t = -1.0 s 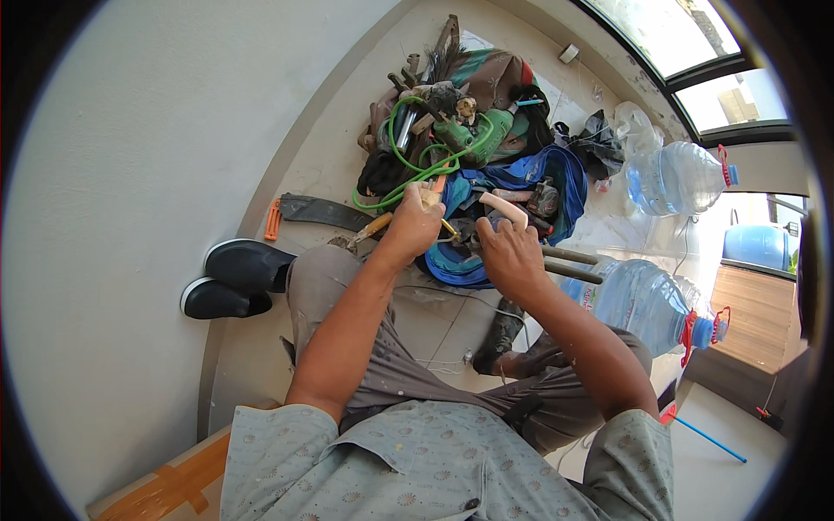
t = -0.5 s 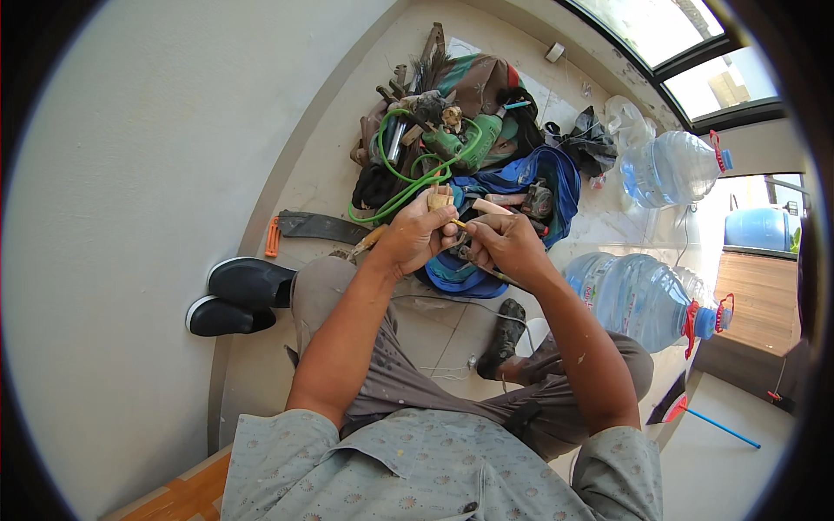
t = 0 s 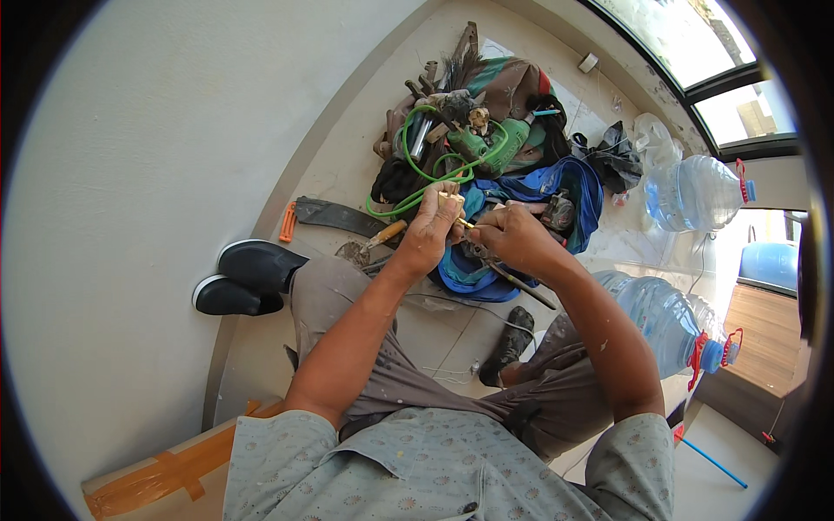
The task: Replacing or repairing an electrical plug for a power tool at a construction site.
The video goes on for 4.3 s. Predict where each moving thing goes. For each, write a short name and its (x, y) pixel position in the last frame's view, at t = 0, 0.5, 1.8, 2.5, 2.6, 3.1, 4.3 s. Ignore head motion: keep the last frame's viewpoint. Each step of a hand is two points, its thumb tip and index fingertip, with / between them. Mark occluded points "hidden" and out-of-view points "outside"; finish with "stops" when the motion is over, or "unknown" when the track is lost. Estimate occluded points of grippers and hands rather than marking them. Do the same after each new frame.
yellowish electrical plug with wire stub: (451, 202) (434, 185) (371, 215) (398, 202) (403, 199) (411, 205) (401, 202)
left hand: (450, 196)/(458, 192) (430, 174)/(437, 171) (373, 208)/(367, 203) (404, 195)/(394, 189) (413, 192)/(402, 185) (405, 199)/(403, 191) (397, 196)/(403, 193)
right hand: (481, 236)/(484, 242) (472, 203)/(471, 202) (413, 217)/(409, 212) (440, 207)/(440, 202) (444, 206)/(442, 202) (432, 213)/(436, 207) (432, 207)/(434, 206)

